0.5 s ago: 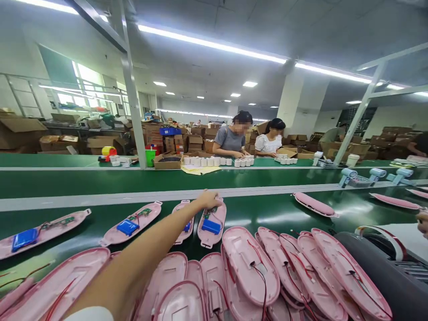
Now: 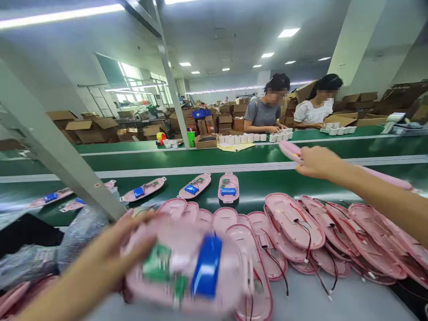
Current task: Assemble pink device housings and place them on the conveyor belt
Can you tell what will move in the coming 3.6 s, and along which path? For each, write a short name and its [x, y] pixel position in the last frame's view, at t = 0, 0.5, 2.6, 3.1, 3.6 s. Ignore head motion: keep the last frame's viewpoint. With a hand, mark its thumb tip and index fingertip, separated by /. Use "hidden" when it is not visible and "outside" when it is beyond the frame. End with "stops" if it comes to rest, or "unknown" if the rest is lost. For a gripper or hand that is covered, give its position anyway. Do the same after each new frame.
pink housing cover: [292, 152] [309, 211] stops
pink housing base with battery and circuit board: [187, 266] outside outside stops
pink housing cover: [253, 272] [253, 272] outside outside outside
left hand: [157, 233]/[161, 214] outside unknown
right hand: [294, 162]/[297, 163] [267, 180]/[264, 173] outside/[202, 320] outside outside

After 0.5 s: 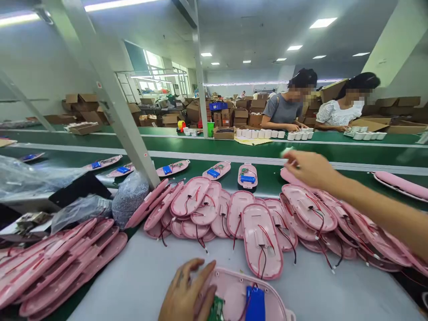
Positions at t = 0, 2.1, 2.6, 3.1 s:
pink housing base with battery and circuit board: [244, 299] outside stops
pink housing cover: [261, 241] [216, 265] [231, 270] [244, 276]
right hand: [284, 167]/[281, 161] [225, 272]/[227, 255] outside [356, 316]/outside

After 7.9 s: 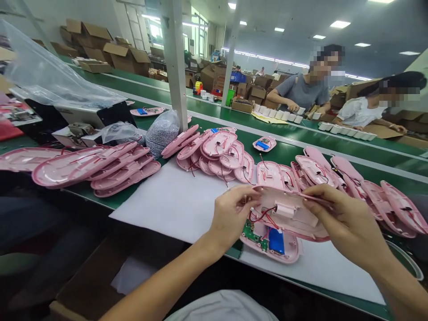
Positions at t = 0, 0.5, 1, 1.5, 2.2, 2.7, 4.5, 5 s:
pink housing cover: [291, 212] [274, 203] hidden hidden [259, 202] [260, 203] [300, 151] [312, 155]
pink housing base with battery and circuit board: [264, 144] [264, 144] [264, 144] [264, 144] [264, 144] [264, 144] [264, 144] [274, 140]
left hand: [257, 200]/[256, 192] [266, 203]/[260, 196] unknown
right hand: [307, 202]/[304, 200] [266, 197]/[261, 193] outside outside [262, 198]/[264, 202] [260, 197]/[267, 199] [286, 144]/[292, 145] [274, 133]/[277, 136]

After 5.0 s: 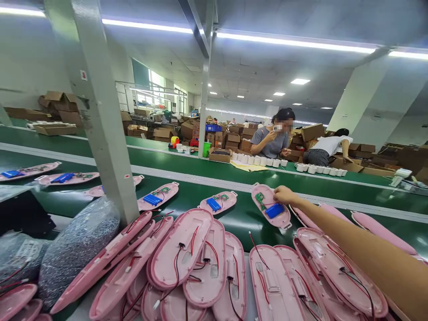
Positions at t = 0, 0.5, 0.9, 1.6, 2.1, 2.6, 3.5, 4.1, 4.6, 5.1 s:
pink housing base with battery and circuit board: [271, 206] outside outside hidden hidden hidden hidden hidden hidden hidden
pink housing cover: [273, 285] [273, 285] [287, 302] outside outside hidden hidden hidden outside outside
right hand: [269, 196]/[273, 198] outside [272, 257]/[267, 254] outside outside outside outside outside unknown

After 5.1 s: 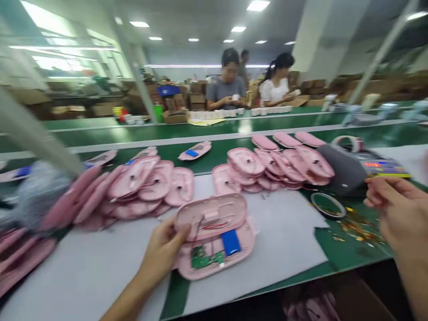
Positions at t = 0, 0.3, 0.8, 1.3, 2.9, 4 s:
pink housing cover: [211, 217] [210, 217] [225, 212] [230, 235] hidden [238, 143]
pink housing base with battery and circuit board: [195, 152] [195, 152] [195, 152] [195, 152] [186, 152] [225, 245]
pink housing cover: [226, 179] [226, 179] [226, 179] [226, 179] [226, 179] [275, 222]
left hand: [189, 228]/[186, 226] [187, 233]/[192, 227] [185, 240]/[192, 234] [181, 262]/[194, 257] [105, 241]/[121, 222] [209, 248]/[210, 244]
right hand: [353, 177]/[351, 184] [192, 226]/[196, 230] [192, 223]/[204, 216] [211, 249]/[214, 254] [185, 140]/[190, 149] [247, 207]/[254, 213]

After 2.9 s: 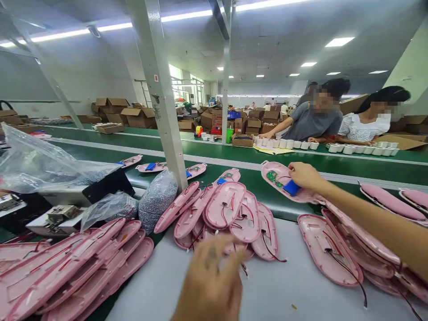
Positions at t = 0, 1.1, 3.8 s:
pink housing base with battery and circuit board: [286, 181] outside outside
pink housing cover: [329, 250] outside [320, 275]
left hand: [231, 268]/[249, 253] outside [338, 286]/[312, 279]
right hand: [289, 168]/[289, 178] outside unknown

